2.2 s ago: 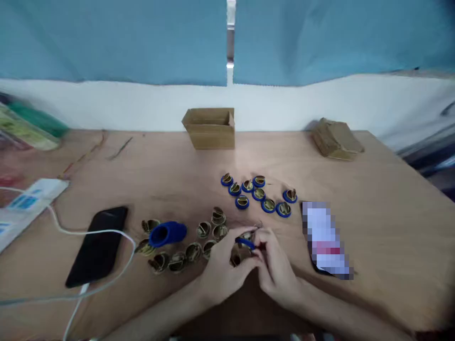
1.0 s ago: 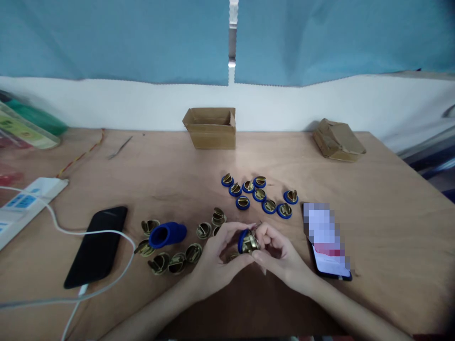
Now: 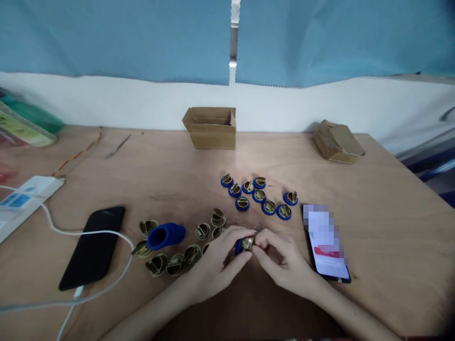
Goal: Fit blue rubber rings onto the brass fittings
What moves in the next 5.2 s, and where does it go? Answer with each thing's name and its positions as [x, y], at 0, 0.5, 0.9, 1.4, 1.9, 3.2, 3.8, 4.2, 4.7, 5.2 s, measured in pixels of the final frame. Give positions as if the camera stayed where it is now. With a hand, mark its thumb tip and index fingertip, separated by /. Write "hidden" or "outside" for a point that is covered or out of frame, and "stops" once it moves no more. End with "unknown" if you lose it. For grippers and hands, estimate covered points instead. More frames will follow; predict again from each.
brass fitting: [247, 243] [248, 246] [235, 235] [181, 281] hidden [212, 314] stops
blue rubber ring: [239, 246] [240, 250] [224, 238] [166, 290] [200, 286] [155, 236] stops
brass fitting: [242, 202] [242, 202] [242, 202] [242, 202] [242, 202] [243, 202] [247, 216] [249, 239] [241, 235] [245, 243]
blue rubber ring: [242, 205] [242, 205] [242, 205] [242, 205] [242, 205] [243, 206] [248, 218] [248, 234] [240, 230] [244, 240]
left hand: [246, 254]/[255, 236] [246, 255]/[257, 238] [232, 240]/[241, 223] [183, 289]/[181, 264] [203, 285]/[209, 264] [237, 219]/[241, 211] [242, 221]/[243, 225] [241, 242]/[244, 226] [246, 242]/[243, 236] [254, 255]/[244, 248]
right hand: [253, 247]/[260, 256] [252, 250]/[261, 261] [262, 237]/[270, 248] [259, 241]/[264, 243] [255, 237]/[261, 244] [261, 223]/[269, 231] [253, 236]/[256, 238] [252, 250]/[250, 242] [254, 250]/[250, 236] [259, 248]/[252, 240]

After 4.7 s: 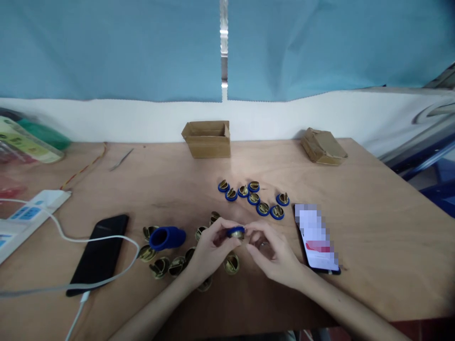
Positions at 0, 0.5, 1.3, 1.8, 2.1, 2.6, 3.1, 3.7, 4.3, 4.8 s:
brass fitting: [237, 234] [241, 241] [246, 234] [246, 233] [241, 234] [241, 234] [239, 232] [240, 235] stops
blue rubber ring: [236, 230] [240, 239] [249, 238] [246, 240] [241, 235] [241, 238] [238, 232] [238, 233] [240, 235] [239, 239]
left hand: [241, 239]/[238, 234] [249, 250]/[240, 245] [231, 242]/[247, 237] [235, 242]/[241, 237] [226, 240]/[233, 244] [235, 235]/[240, 232] [238, 237]/[241, 230] [234, 237]/[241, 227] [241, 244]/[242, 230] [241, 247]/[242, 232]
right hand: [248, 246]/[244, 232] [254, 244]/[246, 236] [255, 239]/[252, 235] [253, 243]/[247, 234] [249, 243]/[246, 236] [249, 235]/[244, 237] [251, 235]/[245, 233] [247, 242]/[241, 229] [252, 239]/[243, 229] [253, 242]/[240, 236]

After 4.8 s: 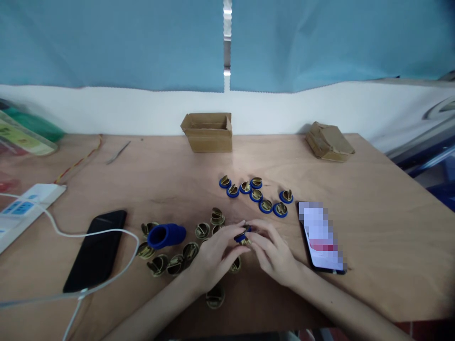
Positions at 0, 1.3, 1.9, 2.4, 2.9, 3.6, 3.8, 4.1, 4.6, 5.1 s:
blue rubber ring: [241, 237] [244, 233] [243, 231] [242, 228] [242, 230] [242, 237] [244, 236] [245, 237] [246, 229] [245, 233]
left hand: [243, 246]/[245, 230] [241, 239]/[244, 226] [234, 239]/[237, 229] [229, 234]/[235, 235] [229, 234]/[234, 229] [230, 240]/[234, 236] [233, 242]/[235, 237] [236, 239]/[239, 237] [244, 240]/[239, 230] [242, 239]/[234, 234]
right hand: [256, 241]/[243, 235] [253, 239]/[247, 228] [250, 241]/[247, 226] [248, 242]/[247, 229] [249, 242]/[248, 230] [248, 244]/[250, 234] [248, 246]/[252, 235] [248, 248]/[254, 236] [251, 237]/[258, 231] [249, 241]/[259, 236]

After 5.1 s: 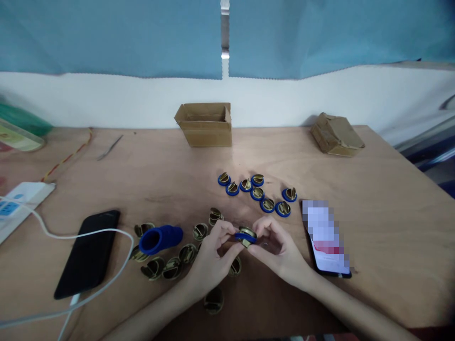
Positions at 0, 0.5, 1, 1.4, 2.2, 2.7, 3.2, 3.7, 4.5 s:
brass fitting: [247, 236] [246, 242] [248, 247] [250, 239] [246, 238] [246, 236] [246, 242] [247, 245] [247, 246]
blue rubber ring: [245, 237] [246, 240] [247, 251] [242, 246] [235, 255] [236, 256] [240, 262] [243, 271] [243, 271]
left hand: [242, 242]/[233, 237] [245, 248]/[235, 247] [245, 255]/[237, 251] [242, 245]/[241, 246] [244, 241]/[250, 231] [245, 244]/[247, 229] [248, 252]/[251, 234] [248, 258]/[253, 236] [248, 259]/[254, 239]
right hand: [249, 246]/[260, 240] [251, 247]/[258, 238] [249, 258]/[255, 241] [257, 237]/[259, 236] [251, 246]/[257, 243] [254, 240]/[256, 239] [253, 246]/[260, 255] [256, 252]/[267, 258] [258, 240]/[266, 252]

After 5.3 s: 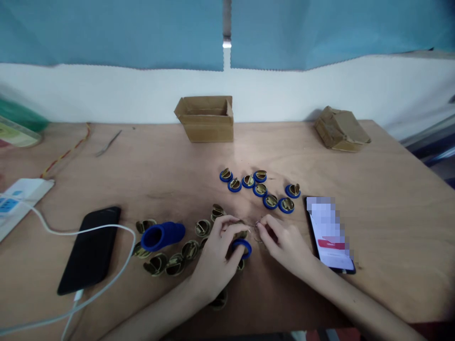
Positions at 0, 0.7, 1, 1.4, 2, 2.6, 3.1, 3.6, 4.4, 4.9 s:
brass fitting: [240, 237] [240, 236] [242, 233] [250, 247] [232, 241] [235, 241] hidden hidden [232, 240] [232, 240]
blue rubber ring: [241, 249] [246, 243] [257, 230] [263, 221] [262, 224] [258, 229] [251, 242] [239, 234] [148, 237] [149, 237]
left hand: [236, 241]/[248, 232] [237, 240]/[249, 232] [247, 247]/[250, 228] [250, 251]/[257, 239] [230, 244]/[233, 244] [236, 246]/[238, 240] [251, 256]/[252, 227] [235, 240]/[243, 221] [158, 235]/[156, 218] [163, 233]/[152, 214]
right hand: [261, 225]/[264, 235] [252, 249]/[252, 252] [265, 229]/[262, 238] [271, 221]/[269, 230] [269, 224]/[269, 234] [266, 227]/[265, 239] [256, 236]/[261, 252] [256, 237]/[264, 255] [260, 233]/[260, 244] [261, 232]/[260, 244]

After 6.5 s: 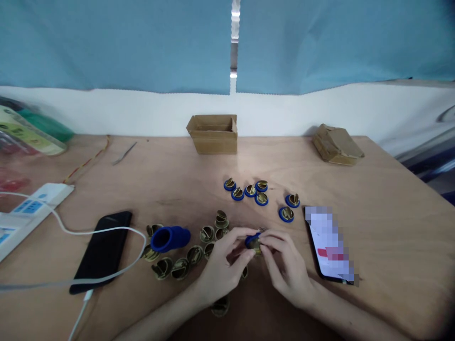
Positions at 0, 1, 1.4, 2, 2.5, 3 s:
blue rubber ring: [252, 240] [255, 243] [253, 241] [251, 242] [252, 244] [257, 249]
left hand: [254, 249]/[259, 234] [250, 253]/[259, 238] [249, 252]/[258, 235] [250, 251]/[257, 237] [252, 251]/[258, 244] [251, 252]/[261, 248]

